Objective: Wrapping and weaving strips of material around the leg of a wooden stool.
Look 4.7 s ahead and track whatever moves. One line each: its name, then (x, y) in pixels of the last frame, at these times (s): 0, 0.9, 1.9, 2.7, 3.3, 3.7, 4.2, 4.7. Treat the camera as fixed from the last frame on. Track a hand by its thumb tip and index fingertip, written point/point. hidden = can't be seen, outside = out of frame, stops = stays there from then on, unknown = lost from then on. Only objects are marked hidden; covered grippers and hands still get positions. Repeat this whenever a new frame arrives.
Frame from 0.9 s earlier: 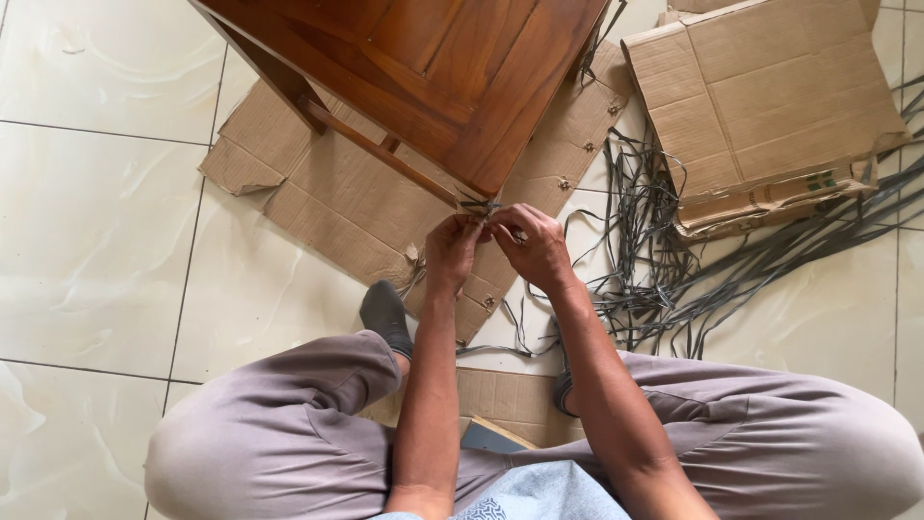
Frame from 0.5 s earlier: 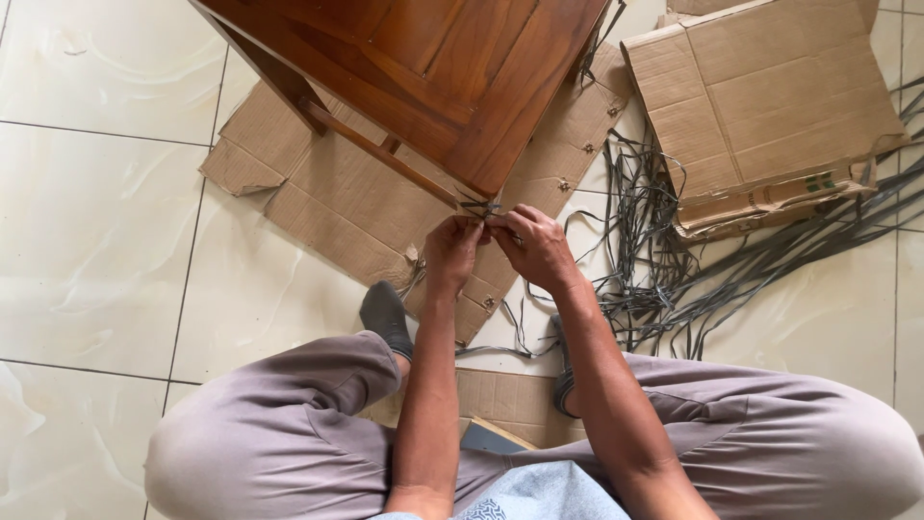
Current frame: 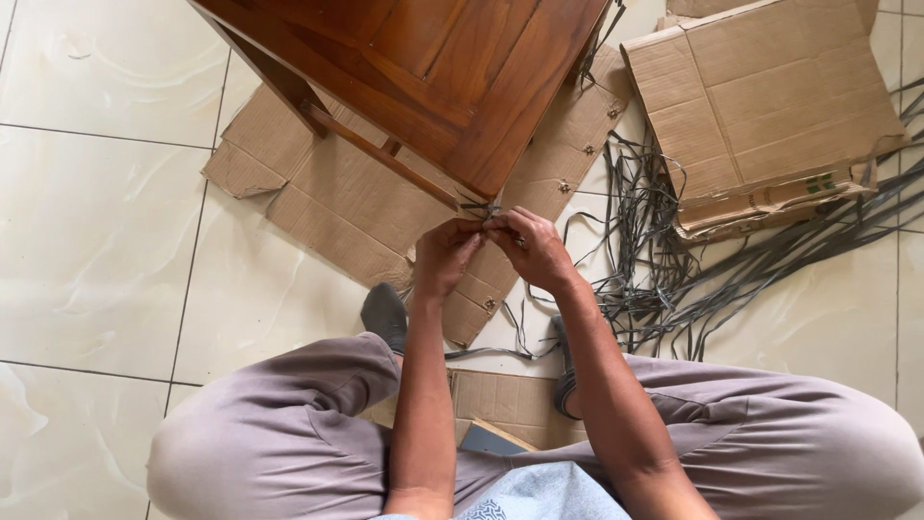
small utility knife: hidden hidden hidden (555, 302) (554, 302) (513, 281) (510, 272) (528, 262)
left hand: (483, 240)/(485, 229) (466, 228)/(466, 226) (502, 237)/(491, 237) (519, 296)/(514, 303) (513, 316)/(511, 322) (501, 269)/(508, 270) (515, 269)/(517, 265) (531, 212)/(450, 202)
right hand: (491, 234)/(491, 229) (513, 217)/(513, 214) (512, 231)/(510, 231) (573, 260)/(574, 255) (569, 283)/(571, 266) (517, 286)/(516, 287) (505, 285)/(505, 288) (527, 266)/(522, 270)

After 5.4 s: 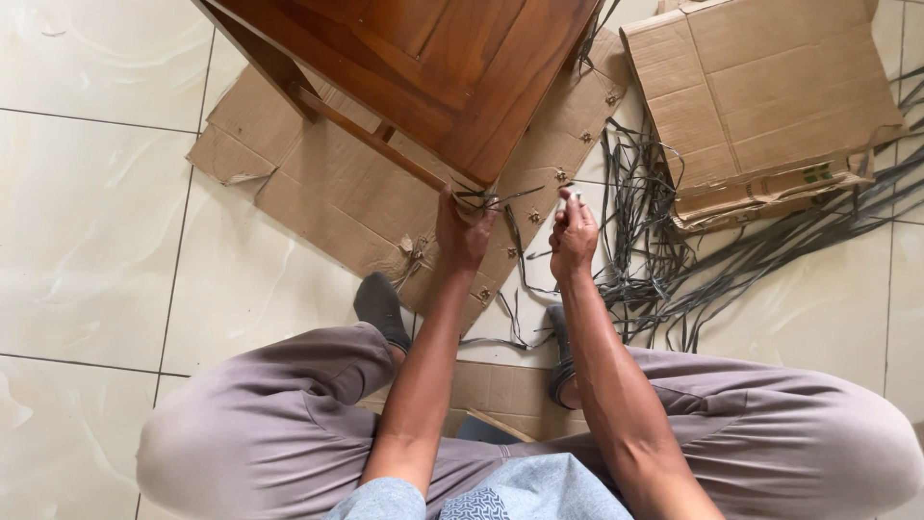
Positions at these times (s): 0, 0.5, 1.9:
small utility knife: (563, 205) (539, 198) hidden
left hand: (505, 203)/(462, 180) (505, 214)/(462, 173) (492, 216)/(475, 181)
right hand: (572, 197)/(560, 192) (512, 198)/(513, 205) (498, 182)/(497, 186)

